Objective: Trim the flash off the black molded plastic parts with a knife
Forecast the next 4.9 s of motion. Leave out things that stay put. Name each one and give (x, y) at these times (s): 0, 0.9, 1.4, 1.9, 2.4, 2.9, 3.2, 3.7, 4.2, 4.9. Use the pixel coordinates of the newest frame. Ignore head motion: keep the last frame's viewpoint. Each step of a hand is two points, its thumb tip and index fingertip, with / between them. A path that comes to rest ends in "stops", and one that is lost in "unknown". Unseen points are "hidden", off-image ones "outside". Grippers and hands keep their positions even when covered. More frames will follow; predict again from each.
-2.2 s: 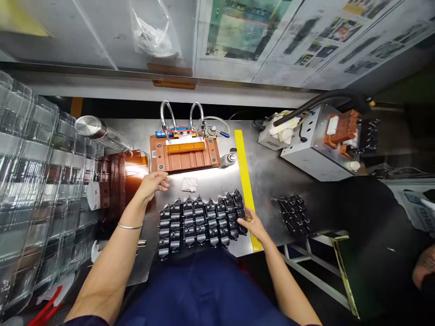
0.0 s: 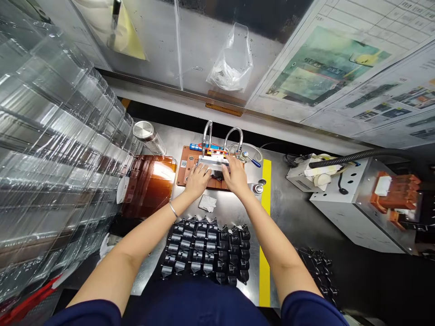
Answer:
black molded plastic part: (215, 168) (216, 167) (219, 227) (206, 248) hidden outside stops
amber film strip: hidden hidden hidden hidden hidden hidden (145, 207) (126, 210) (119, 219) (119, 219)
left hand: (210, 177)/(212, 172) (203, 165)/(196, 160) (194, 250)/(202, 252) (161, 307)/outside unknown
right hand: (223, 165)/(225, 156) (240, 169)/(242, 163) (240, 235)/(235, 224) outside/(204, 313) (191, 269)/(189, 250) (148, 224)/(145, 213) (153, 223)/(150, 220) (116, 240)/(118, 232) (112, 251)/(112, 246) (135, 231)/(138, 225)

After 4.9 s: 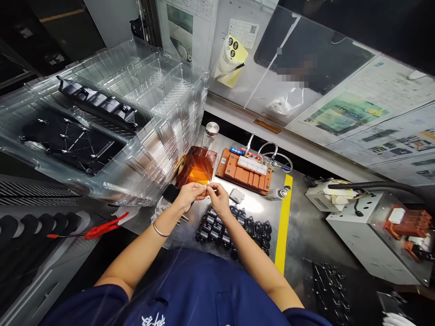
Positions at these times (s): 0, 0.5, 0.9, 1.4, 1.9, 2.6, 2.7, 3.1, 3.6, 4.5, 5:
amber film strip: (199, 177) (214, 189) (259, 192) (277, 204) (287, 199) (277, 207) (277, 207) (276, 214) (274, 220) (281, 224) (280, 225)
left hand: (208, 188)/(203, 188) (210, 192)/(204, 189) (190, 178)/(188, 179) (244, 176)/(244, 175) (291, 172)/(292, 175) (283, 196)/(280, 200) (283, 198)/(279, 202) (280, 204)/(276, 207) (269, 200)/(262, 201) (283, 212)/(282, 216) (280, 213)/(277, 216)
right hand: (208, 187)/(207, 186) (225, 189)/(224, 193) (278, 198)/(275, 201) (294, 208)/(287, 208) (303, 208)/(298, 206) (286, 203)/(286, 207) (287, 205)/(287, 208) (288, 211)/(288, 214) (292, 219)/(291, 221) (292, 221)/(292, 222) (291, 223)/(291, 224)

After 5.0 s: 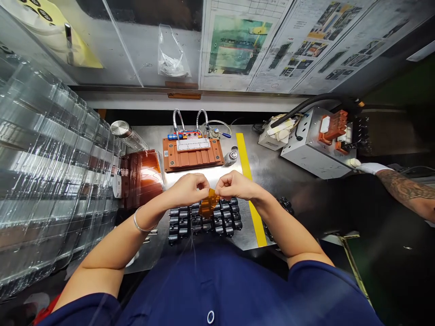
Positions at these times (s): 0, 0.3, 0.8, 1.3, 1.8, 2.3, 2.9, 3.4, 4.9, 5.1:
amber film strip: (209, 203) (209, 203) (208, 205) (206, 205) (209, 204) (208, 207) (210, 208) (208, 211) stops
left hand: (206, 190)/(206, 194) (206, 189)/(207, 192) (208, 191)/(208, 195) (203, 193)/(202, 197) (191, 179)/(191, 184) (209, 194)/(208, 198) (207, 195)/(206, 198) (209, 198)/(207, 201) (209, 200)/(207, 203) (208, 202)/(208, 204)
right hand: (218, 194)/(219, 195) (219, 194)/(220, 195) (218, 195)/(219, 196) (216, 197)/(216, 199) (221, 196)/(222, 197) (218, 198)/(218, 199) (219, 199)/(219, 199) (217, 201)/(218, 202) (217, 203)/(217, 204) (216, 204)/(217, 205)

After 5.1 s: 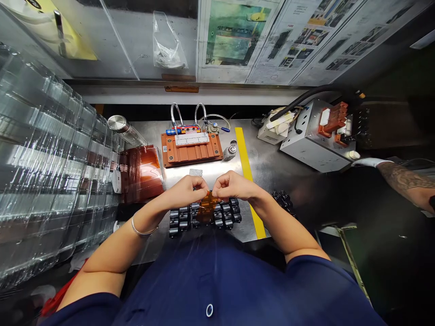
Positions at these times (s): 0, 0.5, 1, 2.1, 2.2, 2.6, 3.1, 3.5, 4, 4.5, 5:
amber film strip: (207, 206) (208, 206) (207, 207) (206, 196) (206, 197) (200, 198) (193, 214) (209, 226) (280, 241) hidden hidden
left hand: (207, 194)/(206, 196) (209, 191)/(206, 193) (203, 194)/(203, 198) (198, 199)/(206, 196) (195, 200)/(204, 196) (199, 196)/(205, 201) (194, 212)/(200, 212) (200, 232)/(213, 235) (286, 248)/(277, 244) (316, 253)/(297, 241) (278, 239)/(265, 232)
right hand: (215, 196)/(216, 197) (217, 195)/(217, 196) (215, 198)/(215, 199) (232, 196)/(222, 198) (231, 198)/(220, 201) (219, 191)/(213, 190) (195, 224)/(192, 203) (214, 223)/(217, 221) (280, 250)/(276, 235) (331, 246)/(326, 242) (347, 248)/(336, 243)

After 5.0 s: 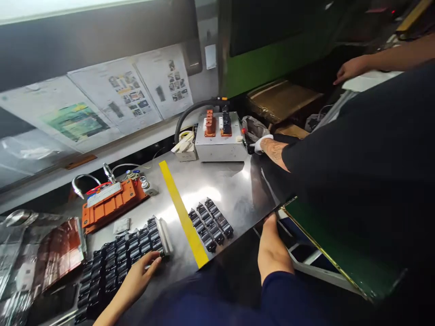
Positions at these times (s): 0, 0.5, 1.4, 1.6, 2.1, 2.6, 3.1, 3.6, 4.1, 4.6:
amber film strip: hidden hidden (40, 270) (27, 263) outside outside (4, 264) (72, 219) (87, 201) (97, 196)
left hand: (161, 259)/(162, 256) (78, 285)/(76, 300) outside/(9, 318) outside/(16, 290) outside/(17, 288) outside/(24, 286) outside/(16, 287) unknown
right hand: (260, 230)/(264, 228) (216, 205)/(217, 196) (45, 279)/(54, 277) (36, 281)/(42, 278) outside outside (29, 260)/(35, 259) (82, 221)/(85, 224) (105, 190)/(111, 191) (117, 190)/(122, 191)

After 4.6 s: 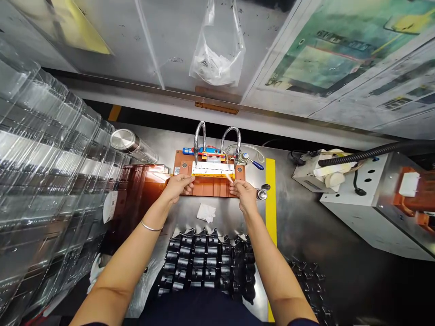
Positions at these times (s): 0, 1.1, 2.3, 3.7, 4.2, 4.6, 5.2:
black molded plastic part: (249, 269) (249, 269) (212, 184) (208, 222) (155, 238) (159, 234) (183, 225)
small white cloth: (206, 213) (206, 213) (206, 213) hidden (204, 212) (257, 198) (214, 228)
left hand: (197, 177)/(192, 180) (198, 171)/(188, 173) (202, 202)/(206, 196) (186, 263)/(189, 255) (129, 293)/(126, 281) (132, 293)/(129, 281) (153, 291)/(157, 268)
right hand: (233, 181)/(234, 182) (231, 177)/(235, 181) (214, 200)/(210, 194) (229, 248)/(220, 234) (202, 227)/(205, 211) (244, 211)/(252, 198) (210, 257)/(214, 238)

